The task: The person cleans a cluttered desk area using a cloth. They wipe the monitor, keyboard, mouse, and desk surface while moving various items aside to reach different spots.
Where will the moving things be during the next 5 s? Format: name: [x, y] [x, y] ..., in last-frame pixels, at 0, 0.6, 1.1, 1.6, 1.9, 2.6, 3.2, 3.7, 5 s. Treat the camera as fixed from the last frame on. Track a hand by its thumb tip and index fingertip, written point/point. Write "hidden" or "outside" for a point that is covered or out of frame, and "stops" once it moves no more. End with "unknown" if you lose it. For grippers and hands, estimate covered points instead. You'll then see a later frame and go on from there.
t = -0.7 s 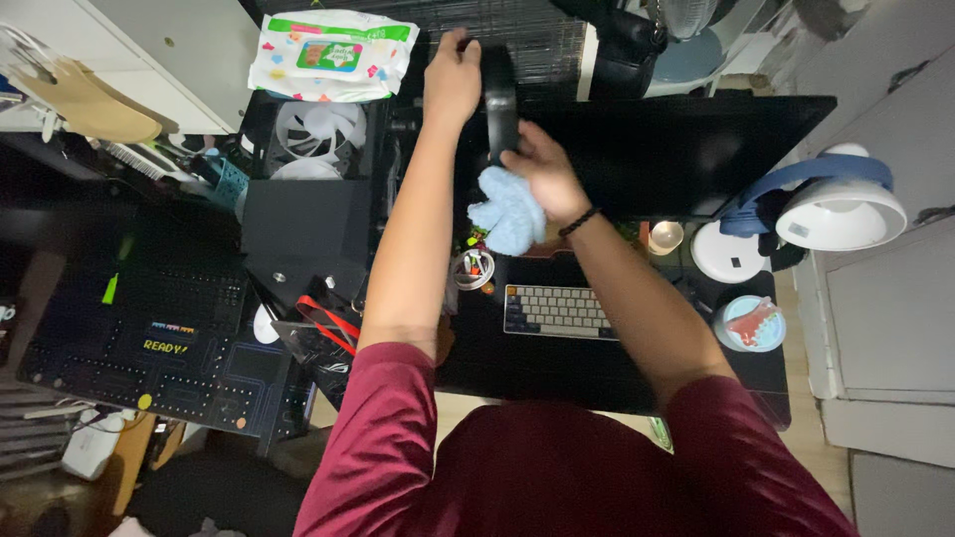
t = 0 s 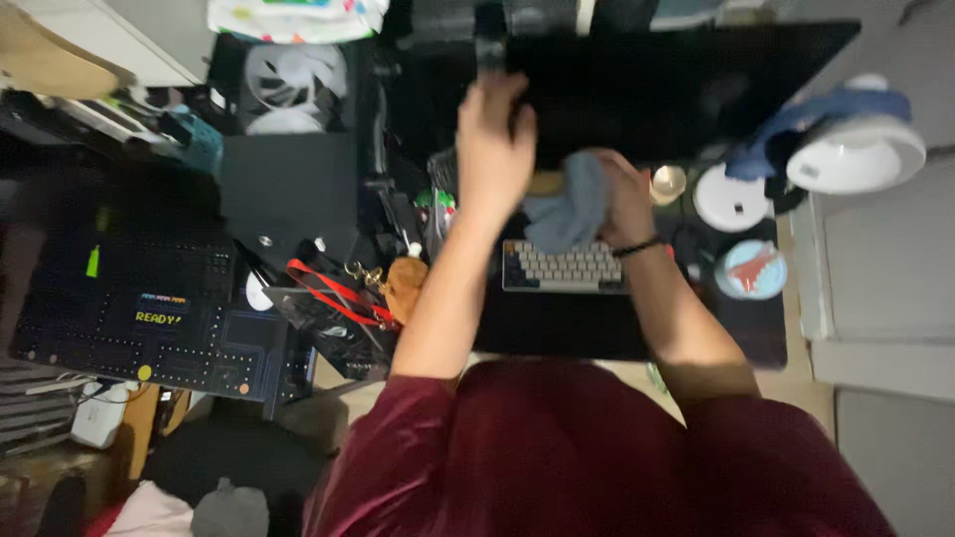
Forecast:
light blue cloth: [569, 206] [715, 284] [541, 292] [734, 367] [557, 358] [794, 383] [435, 441] [265, 481] [167, 278]
left hand: [523, 119]/[517, 91] [539, 309]/[521, 280] [531, 307]/[522, 277] [524, 304]/[517, 284] [536, 321]/[531, 289] [541, 357]/[536, 328] [436, 428]/[435, 413] [284, 422]/[287, 422] [200, 262]/[209, 251]
right hand: [602, 163]/[586, 155] [695, 298]/[705, 288] [543, 310]/[535, 295] [699, 366]/[710, 357] [536, 386]/[531, 364] [763, 396]/[770, 385] [466, 408]/[467, 406] [297, 425]/[302, 425] [214, 262]/[215, 254]

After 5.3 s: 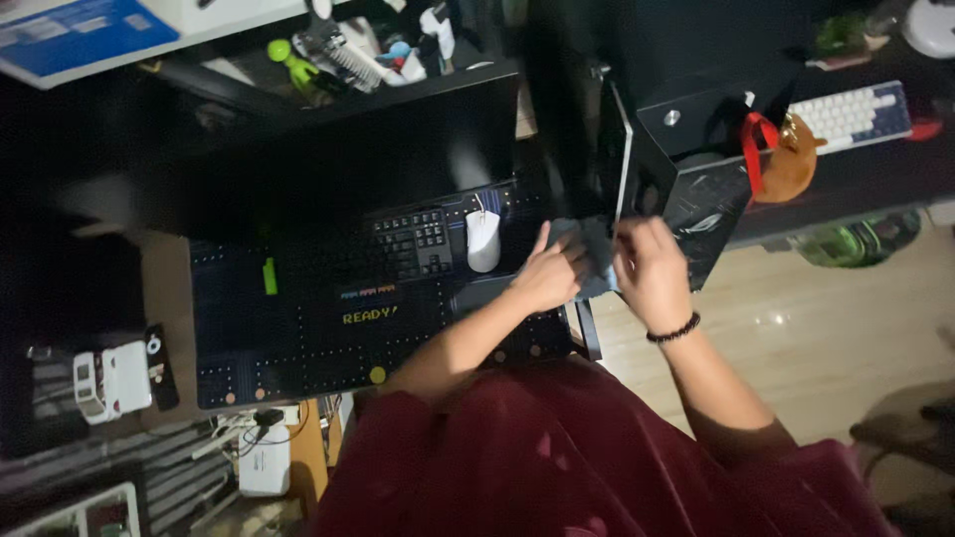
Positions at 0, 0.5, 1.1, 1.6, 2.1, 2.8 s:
light blue cloth: [588, 254] [563, 272] [560, 203] [546, 126] [549, 201] hidden
left hand: [584, 280]/[587, 264] [592, 267]/[577, 255] [557, 233]/[556, 216] [540, 150]/[540, 136] [501, 300]/[503, 285] outside
right hand: [616, 247]/[617, 232] [603, 262]/[576, 267] [559, 256]/[563, 219] [540, 180]/[545, 143] [564, 294]/[554, 255] outside

